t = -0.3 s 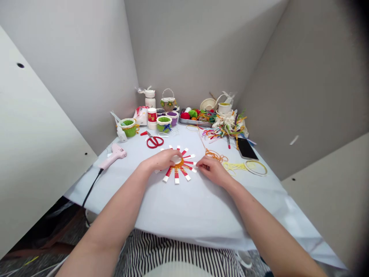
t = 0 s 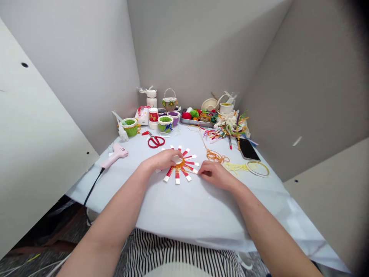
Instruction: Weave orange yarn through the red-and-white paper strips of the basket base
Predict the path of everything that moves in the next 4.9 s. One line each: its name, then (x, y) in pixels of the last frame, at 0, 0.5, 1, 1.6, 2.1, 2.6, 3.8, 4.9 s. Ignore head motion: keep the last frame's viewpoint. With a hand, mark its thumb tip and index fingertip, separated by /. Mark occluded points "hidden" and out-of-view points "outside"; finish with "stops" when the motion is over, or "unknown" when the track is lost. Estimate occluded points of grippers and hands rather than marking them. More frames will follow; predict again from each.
left hand: (174, 164)/(182, 159) (176, 166)/(185, 164) (186, 167)/(190, 161) (175, 163)/(184, 158) (175, 162)/(183, 158) (177, 167)/(188, 166) (177, 163)/(185, 161) (186, 168)/(189, 159)
right hand: (203, 174)/(199, 177) (201, 164)/(200, 167) (200, 164)/(199, 166) (201, 169)/(198, 170) (205, 173)/(199, 177) (203, 164)/(201, 166) (204, 176)/(199, 180) (200, 164)/(199, 167)

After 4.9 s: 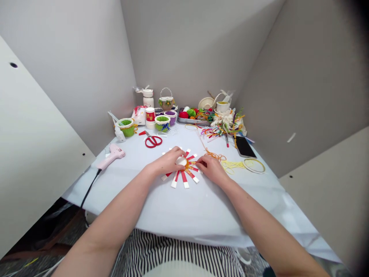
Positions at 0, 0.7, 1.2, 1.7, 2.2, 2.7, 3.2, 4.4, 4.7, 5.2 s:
left hand: (184, 167)/(187, 158) (174, 164)/(182, 157) (176, 168)/(185, 161) (184, 169)/(188, 162) (178, 165)/(183, 156) (172, 165)/(178, 159) (173, 166)/(182, 162) (177, 165)/(184, 158) (173, 163)/(181, 159) (172, 163)/(181, 159)
right hand: (198, 163)/(197, 165) (202, 173)/(197, 177) (199, 164)/(198, 167) (198, 163)/(198, 165) (199, 165)/(196, 166) (202, 173)/(198, 176) (198, 167)/(198, 168) (198, 163)/(196, 165) (203, 170)/(198, 173) (205, 172)/(199, 173)

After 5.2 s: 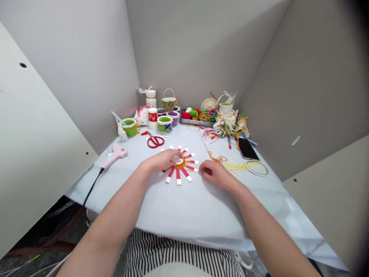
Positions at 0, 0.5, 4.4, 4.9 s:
right hand: (206, 173)/(200, 174) (204, 168)/(200, 170) (200, 162)/(197, 162) (199, 161)/(197, 162)

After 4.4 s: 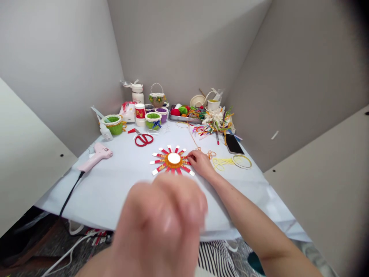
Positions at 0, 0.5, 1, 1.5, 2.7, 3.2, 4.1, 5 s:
orange yarn: (206, 154) (204, 153) (205, 153) (205, 156) (202, 152) (201, 151) (201, 152) (199, 150)
right hand: (190, 158)/(188, 159) (189, 158)/(188, 159) (190, 159)/(188, 159) (193, 172)/(190, 175) (191, 158)/(189, 159) (192, 162)/(189, 161) (194, 163)/(191, 166) (191, 159)/(189, 160)

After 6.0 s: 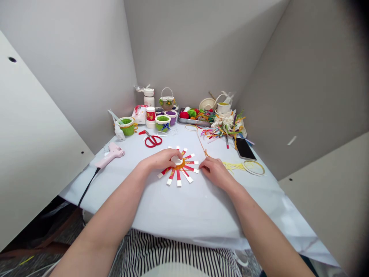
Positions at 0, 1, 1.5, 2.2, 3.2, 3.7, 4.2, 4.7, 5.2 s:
right hand: (204, 168)/(199, 170) (199, 161)/(197, 162) (204, 168)/(198, 169) (199, 162)/(197, 164) (199, 163)/(195, 165) (203, 172)/(198, 175) (203, 164)/(198, 167) (199, 159)/(195, 160) (200, 161)/(197, 162)

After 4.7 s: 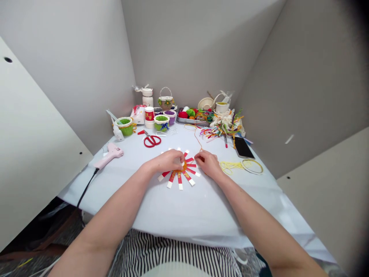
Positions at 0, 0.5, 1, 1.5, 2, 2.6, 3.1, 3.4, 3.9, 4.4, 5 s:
orange yarn: (202, 151) (202, 150) (204, 153) (204, 155) (204, 153) (204, 154) (199, 147) (199, 147) (227, 136) (220, 151) (221, 148)
left hand: (180, 167)/(183, 164) (177, 165)/(182, 160) (171, 164)/(178, 162) (170, 165)/(179, 162) (169, 165)/(178, 162) (170, 165)/(179, 163) (170, 165)/(180, 165) (174, 166)/(182, 163) (179, 169)/(184, 167) (179, 170)/(184, 168) (181, 167)/(185, 165)
right hand: (198, 159)/(195, 159) (199, 161)/(196, 162) (201, 168)/(197, 171) (200, 173)/(199, 177) (199, 171)/(201, 173) (201, 173)/(203, 175) (192, 158)/(195, 160) (188, 154)/(189, 156) (232, 113)/(229, 120) (205, 146)/(203, 142) (193, 156)/(192, 158)

